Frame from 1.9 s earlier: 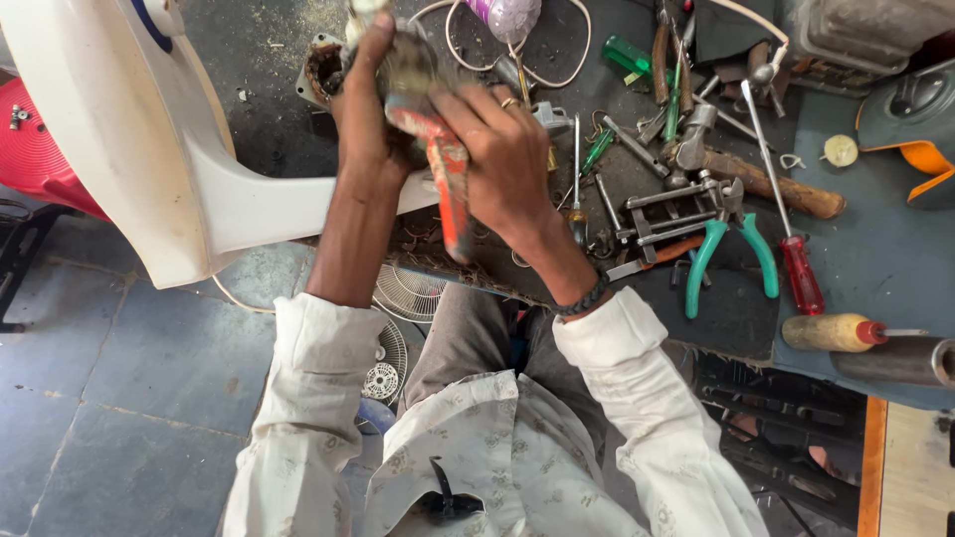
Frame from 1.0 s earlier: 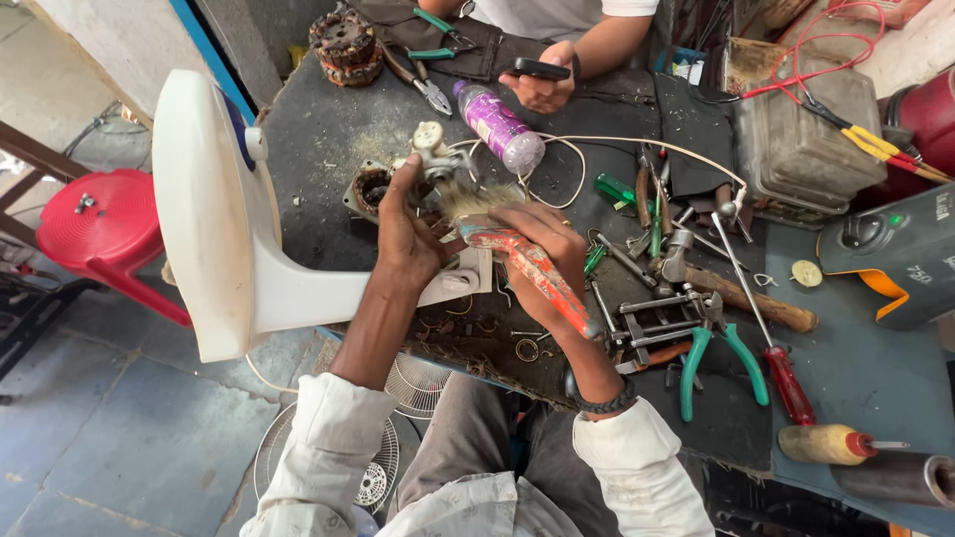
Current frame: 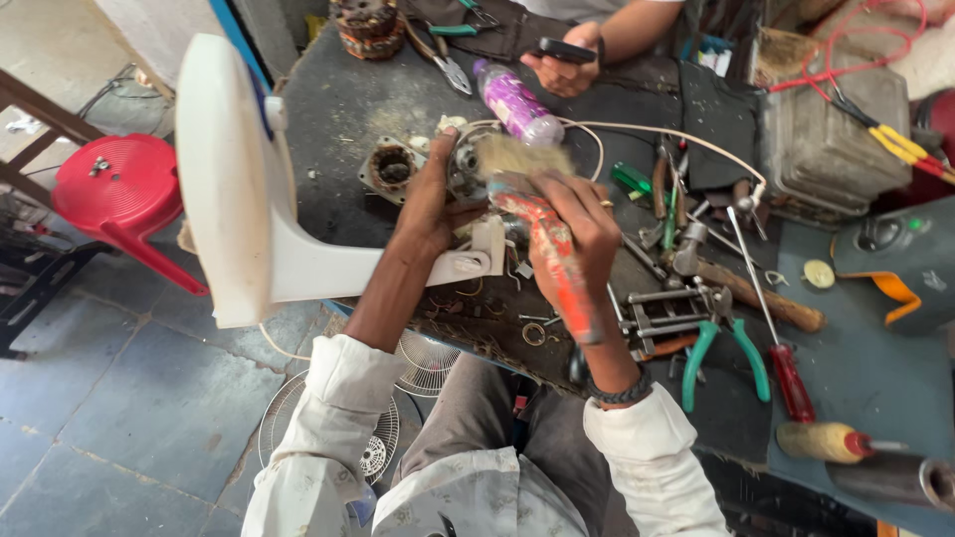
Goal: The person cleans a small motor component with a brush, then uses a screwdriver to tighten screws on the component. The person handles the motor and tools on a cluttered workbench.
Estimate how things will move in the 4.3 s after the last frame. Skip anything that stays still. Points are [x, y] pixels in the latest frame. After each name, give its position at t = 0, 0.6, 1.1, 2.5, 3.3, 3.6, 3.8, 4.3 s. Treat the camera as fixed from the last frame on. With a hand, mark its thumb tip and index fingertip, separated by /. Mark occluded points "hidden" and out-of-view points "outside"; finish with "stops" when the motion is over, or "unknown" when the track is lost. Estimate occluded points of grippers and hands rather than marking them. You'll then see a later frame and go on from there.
paintbrush with worn orange handle: [540, 218] [530, 236] [546, 250] [662, 326] [613, 300] stops
motor end cover with white gearbox: [475, 155] [495, 168] [498, 195] [469, 165] [462, 184] stops
left hand: [450, 137]/[475, 155] [472, 149]/[495, 165] [476, 158]/[489, 187] [474, 166]/[471, 142] [480, 216]/[496, 193] [502, 243]/[508, 212] [497, 243]/[498, 209] [538, 242]/[537, 204]
right hand: [534, 208]/[536, 179] [530, 235]/[537, 211] [539, 242]/[552, 222] [653, 311]/[679, 291] [654, 334]/[652, 281] [640, 330]/[645, 293] [631, 333]/[645, 306] [603, 358]/[582, 320]

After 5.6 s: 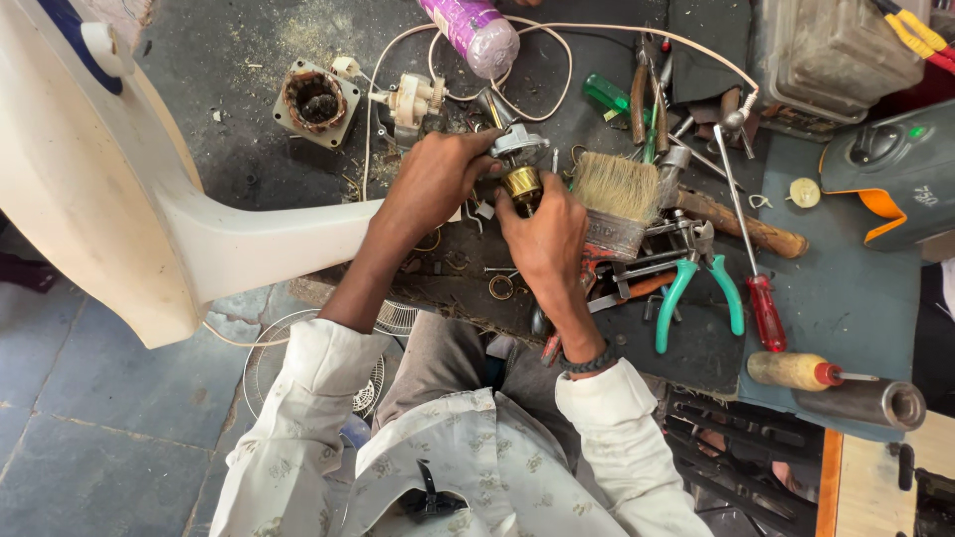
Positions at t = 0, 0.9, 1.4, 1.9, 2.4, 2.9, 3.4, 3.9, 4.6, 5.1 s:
left hand: [498, 162]/[501, 134] [492, 166]/[499, 136] [492, 168]/[498, 140] [491, 166]/[498, 141] [491, 166]/[497, 138] [491, 169]/[500, 139] [493, 168]/[500, 138] [492, 171]/[501, 141] [485, 177]/[499, 141] [477, 188]/[496, 141]
right hand: [501, 191]/[531, 184] [496, 192]/[528, 190] [496, 193]/[526, 188] [511, 181]/[507, 202] [491, 201]/[529, 172] [499, 188]/[530, 190] [516, 178]/[509, 198] [494, 191]/[526, 188] [496, 186]/[526, 178] [498, 194]/[528, 178]

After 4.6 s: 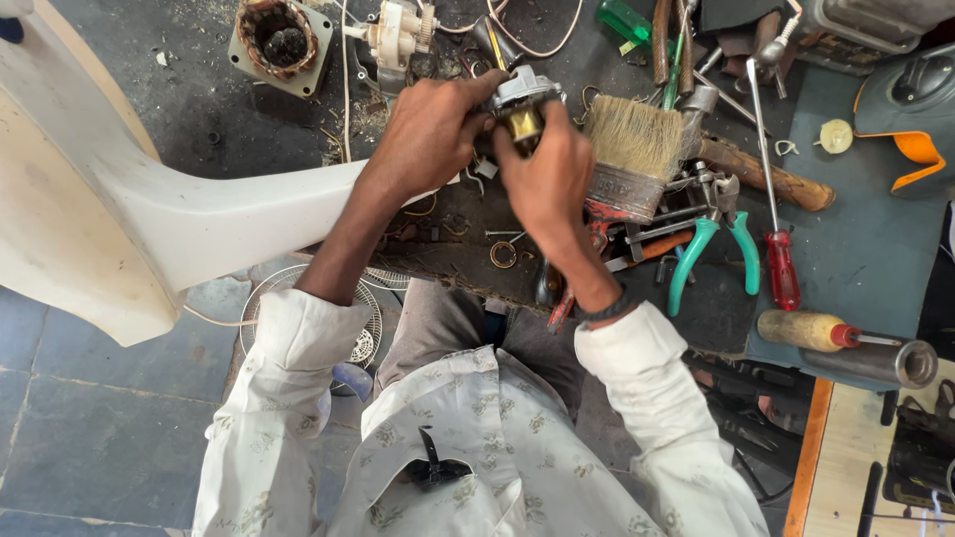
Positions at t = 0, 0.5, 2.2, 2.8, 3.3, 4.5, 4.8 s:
brass-coloured rotor with shaft and grey bracket: [524, 116] [525, 114] [549, 125] [552, 121] [548, 123] [537, 121] [531, 122]
small dark piece of sandpaper: hidden hidden hidden hidden hidden [507, 22] [504, 46]
left hand: [487, 120]/[504, 75] [478, 135]/[501, 75] [537, 156]/[522, 106] [539, 151]/[524, 104] [538, 151]/[522, 102] [530, 155]/[514, 89] [527, 155]/[512, 86]
right hand: [500, 131]/[535, 121] [504, 141]/[538, 121] [792, 28]/[811, 20] [749, 59]/[770, 33] unknown

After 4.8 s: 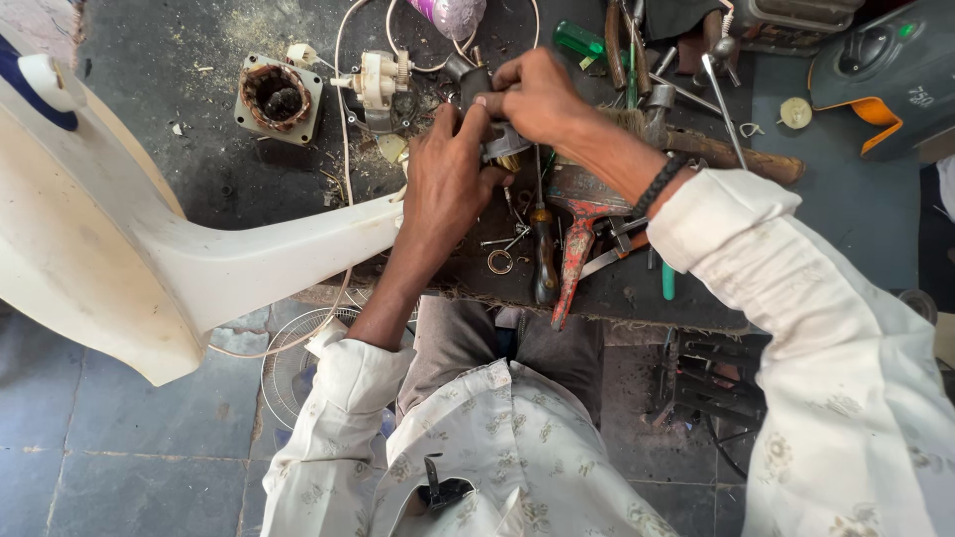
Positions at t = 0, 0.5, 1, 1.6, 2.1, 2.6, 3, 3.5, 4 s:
small dark piece of sandpaper: [475, 88] [477, 85] [470, 67] [477, 88] [473, 78] [472, 76] [468, 55] [476, 66] [476, 64]

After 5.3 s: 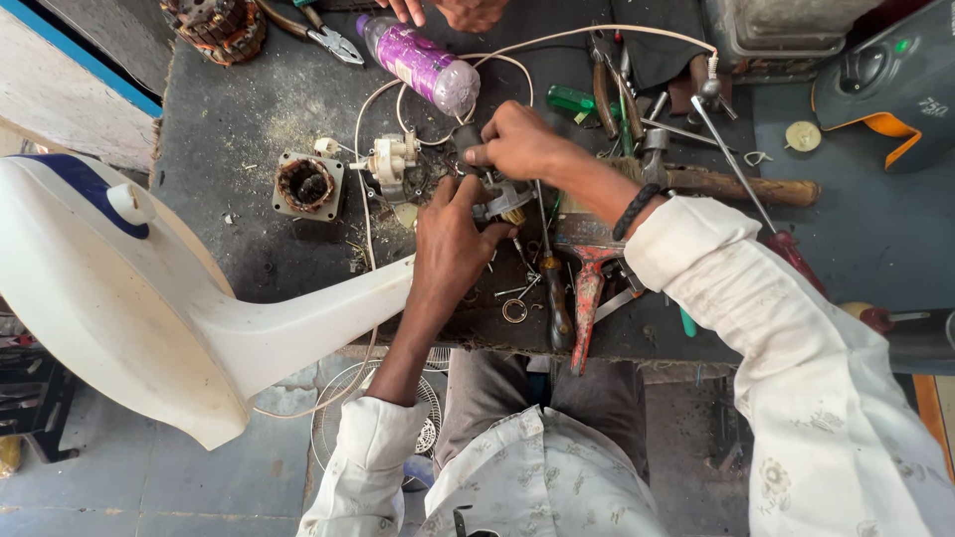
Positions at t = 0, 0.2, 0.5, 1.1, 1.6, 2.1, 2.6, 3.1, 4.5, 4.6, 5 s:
brass-coloured rotor with shaft and grey bracket: [507, 206] [509, 204] [501, 196] [497, 203] [497, 204] stops
small dark piece of sandpaper: [467, 142] [469, 138] [485, 94] [477, 107] [488, 106] [485, 114] [457, 154] [442, 118] [445, 135] [455, 157] [461, 159]
left hand: [513, 231]/[483, 196] [513, 231]/[487, 195] [494, 228]/[516, 190] [505, 221]/[508, 208] [504, 228]/[512, 211] [483, 235]/[507, 213] stops
right hand: [468, 156]/[486, 151] [471, 156]/[473, 162] [480, 113]/[488, 122] [477, 121]/[492, 128] [489, 116]/[511, 127] [487, 127]/[506, 134] [459, 165]/[477, 164] [456, 147]/[482, 149] [457, 164]/[486, 161] stops

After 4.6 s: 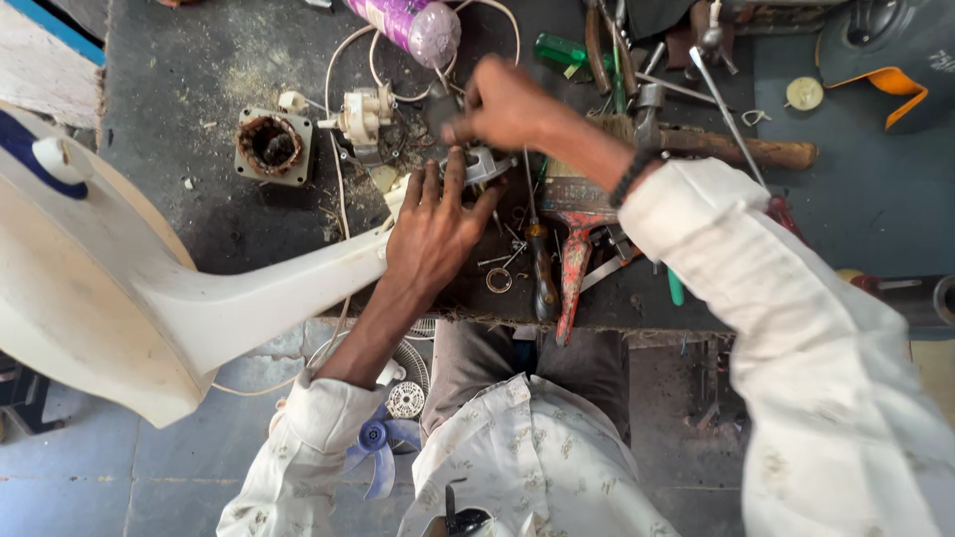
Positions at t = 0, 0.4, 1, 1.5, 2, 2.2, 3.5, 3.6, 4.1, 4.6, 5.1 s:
small dark piece of sandpaper: [442, 115] [449, 117] [440, 94] [445, 95] [432, 60] [449, 112] [440, 85] [434, 79] [450, 119] [438, 116] [435, 90]
right hand: [446, 128]/[477, 121] [448, 128]/[479, 122] [442, 124]/[471, 113] [442, 112]/[473, 100] [437, 98]/[464, 94] [447, 127]/[461, 121] [444, 117]/[458, 123] [440, 112]/[455, 119] [448, 130]/[465, 133] [441, 127]/[459, 126] [441, 118]/[464, 117]

